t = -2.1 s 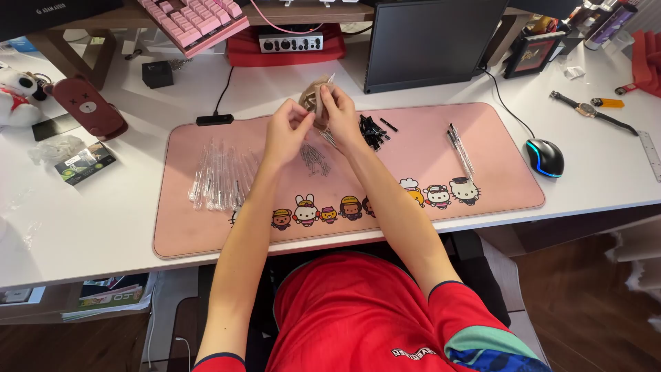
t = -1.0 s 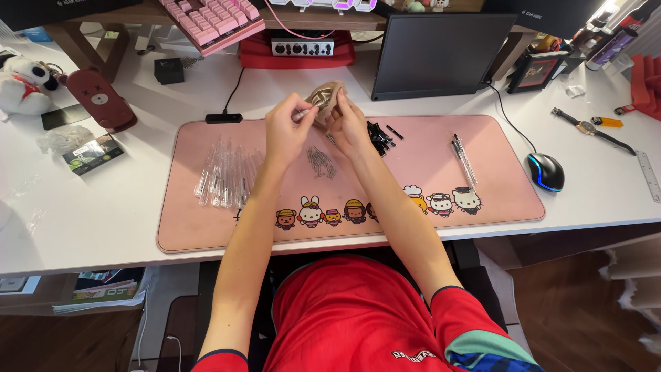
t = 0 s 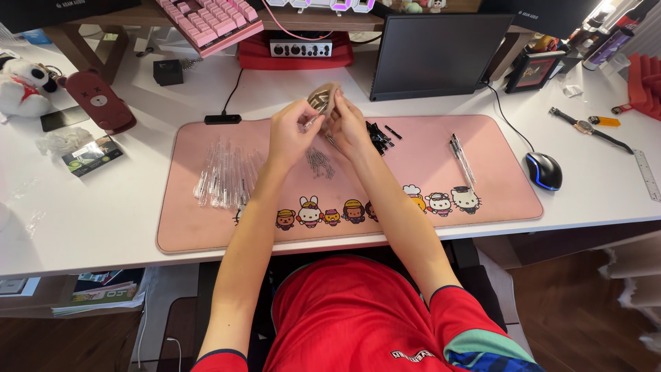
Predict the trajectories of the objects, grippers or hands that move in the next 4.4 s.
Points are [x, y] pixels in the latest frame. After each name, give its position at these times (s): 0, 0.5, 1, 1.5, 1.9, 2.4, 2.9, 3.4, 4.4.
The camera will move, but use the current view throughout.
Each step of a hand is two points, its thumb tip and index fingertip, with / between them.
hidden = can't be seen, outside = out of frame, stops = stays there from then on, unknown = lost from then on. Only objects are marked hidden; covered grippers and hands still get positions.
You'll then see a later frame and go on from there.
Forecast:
clear pen barrel: [313, 117] [308, 114] [286, 93] [315, 97] [321, 96] [328, 91] [329, 91] [330, 89] [325, 96]
left hand: [324, 117]/[318, 115] [323, 113]/[319, 107] [288, 91]/[295, 87] [310, 103]/[310, 103] [316, 106]/[315, 111] [318, 113]/[316, 115] [319, 112]/[310, 111] [318, 111]/[310, 111] [317, 114]/[320, 113]
right hand: [336, 91]/[327, 92] [341, 92]/[333, 92] [337, 92]/[330, 93] [321, 95]/[313, 105] [331, 93]/[322, 101] [326, 95]/[320, 108] [328, 90]/[320, 99] [322, 98]/[316, 112] [336, 90]/[329, 95]

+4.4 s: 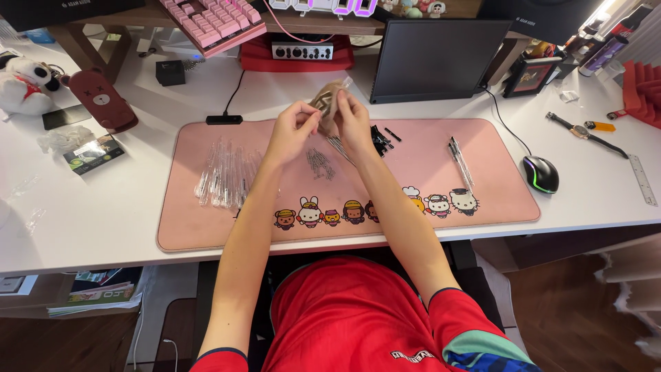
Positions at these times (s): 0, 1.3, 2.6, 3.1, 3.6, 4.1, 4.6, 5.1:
clear pen barrel: [327, 97] [319, 108] [318, 105] [298, 98] [314, 105] [318, 108] [330, 96] [334, 97]
left hand: [319, 115]/[322, 114] [317, 113]/[320, 110] [312, 110]/[314, 106] [300, 98]/[300, 93] [315, 105]/[306, 104] [319, 109]/[312, 115] stops
right hand: [339, 92]/[331, 97] [341, 90]/[331, 93] [351, 90]/[346, 102] [336, 97]/[335, 108] [331, 97]/[329, 110] [332, 95]/[327, 104] [327, 100]/[322, 110] [335, 95]/[328, 104]

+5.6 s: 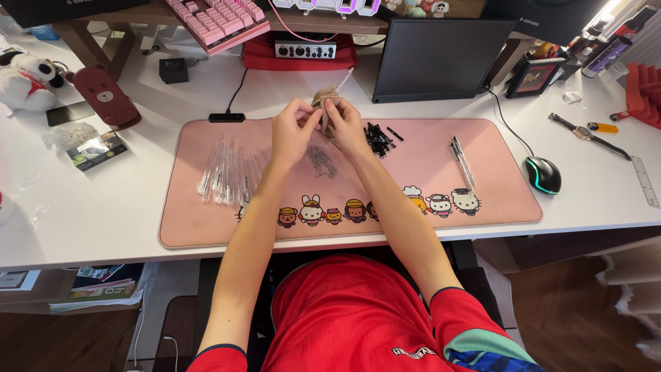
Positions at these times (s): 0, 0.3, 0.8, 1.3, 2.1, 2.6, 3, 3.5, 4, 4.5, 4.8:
clear pen barrel: [334, 93] [333, 100] [332, 97] [327, 103] [309, 105] [289, 91] [316, 104] [318, 112] [323, 113] [318, 103] [318, 106]
left hand: [322, 111]/[316, 114] [326, 114]/[316, 115] [327, 118]/[317, 115] [324, 110]/[318, 113] [315, 103]/[316, 97] [298, 93]/[305, 94] [318, 109]/[316, 109] [316, 110]/[320, 120] [318, 113]/[320, 118] [315, 110]/[314, 115] [317, 110]/[310, 113]
right hand: [325, 100]/[320, 110] [336, 92]/[328, 97] [332, 97]/[325, 101] [341, 92]/[332, 94] [343, 94]/[337, 94] [327, 97]/[325, 110] [331, 94]/[326, 106] [332, 96]/[328, 107] [343, 88]/[338, 101] [327, 96]/[325, 109] [335, 92]/[330, 101]

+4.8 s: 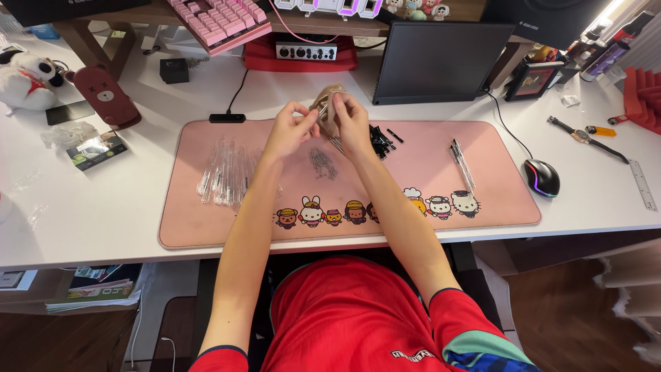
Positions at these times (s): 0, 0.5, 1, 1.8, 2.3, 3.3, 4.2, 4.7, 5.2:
brown striped cloth: [328, 106] [324, 109] [328, 107] [324, 109] [330, 107] [327, 109] [330, 99] [315, 92] [316, 109]
clear pen barrel: [319, 107] [315, 107] [315, 113] [314, 107] [317, 113] [310, 115] [291, 87] [281, 81] [279, 82]
left hand: [317, 111]/[311, 114] [317, 113]/[308, 112] [318, 117]/[309, 115] [316, 115]/[312, 117] [319, 117]/[314, 120] [316, 116]/[311, 120] [285, 95]/[284, 97] [276, 89]/[274, 98] [276, 91]/[283, 85]
right hand: [335, 93]/[331, 103] [328, 100]/[322, 109] [335, 94]/[328, 99] [327, 99]/[320, 109] [342, 91]/[334, 100] [332, 96]/[325, 103] [337, 70]/[333, 78] [324, 63]/[323, 70] [329, 114]/[324, 104]

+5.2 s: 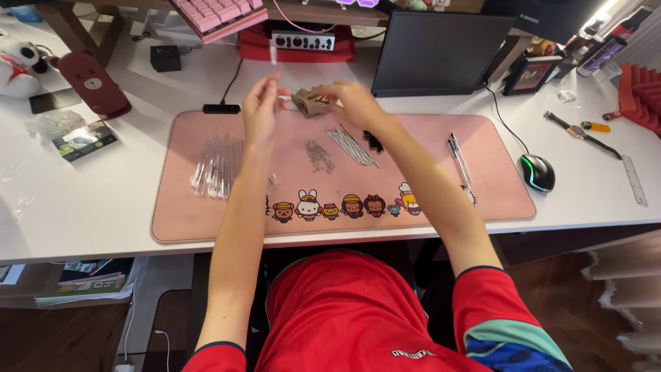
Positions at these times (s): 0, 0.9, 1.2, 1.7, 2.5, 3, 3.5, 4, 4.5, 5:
clear pen barrel: [275, 72] [277, 78] [278, 77] [280, 80] [308, 92] [330, 120] stops
left hand: [272, 82]/[279, 76] [277, 83]/[280, 78] [278, 83]/[281, 79] [278, 83]/[282, 79] [305, 100]/[311, 94] [325, 124]/[334, 121] [326, 127]/[335, 126] [325, 124]/[334, 122] [324, 124]/[334, 122] [322, 120]/[331, 118]
right hand: [326, 106]/[320, 96] [335, 171]/[341, 168] [332, 171]/[337, 169] [331, 167]/[334, 168] [347, 88]/[344, 81] [365, 90]/[365, 87] [358, 95]/[359, 90] [360, 95]/[360, 91] [356, 96]/[354, 95] [354, 97]/[350, 96]

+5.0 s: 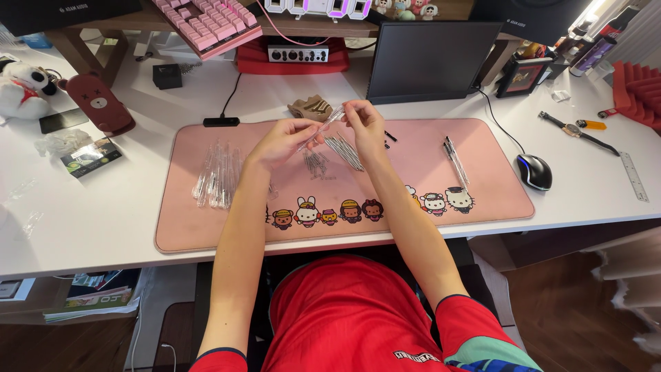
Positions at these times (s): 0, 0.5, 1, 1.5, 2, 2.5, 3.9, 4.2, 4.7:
clear pen barrel: [323, 128] [323, 126] [327, 131] [319, 145] [301, 125] [282, 159] hidden hidden hidden
thin pen ink refill: hidden hidden hidden hidden hidden hidden hidden [316, 117] [285, 90]
left hand: [317, 128]/[326, 126] [316, 127]/[324, 123] [321, 138]/[330, 132] [324, 133]/[327, 131] [311, 124]/[311, 119] [285, 142]/[277, 141] [290, 139]/[277, 138] [298, 116]/[293, 122] [294, 110]/[302, 112]
right hand: [348, 105]/[344, 104] [343, 108]/[341, 101] [338, 110]/[338, 102] [326, 117]/[325, 108] [333, 119]/[333, 111] [365, 146]/[365, 145] [357, 144]/[360, 144] [339, 127]/[347, 129] [300, 96]/[302, 91]

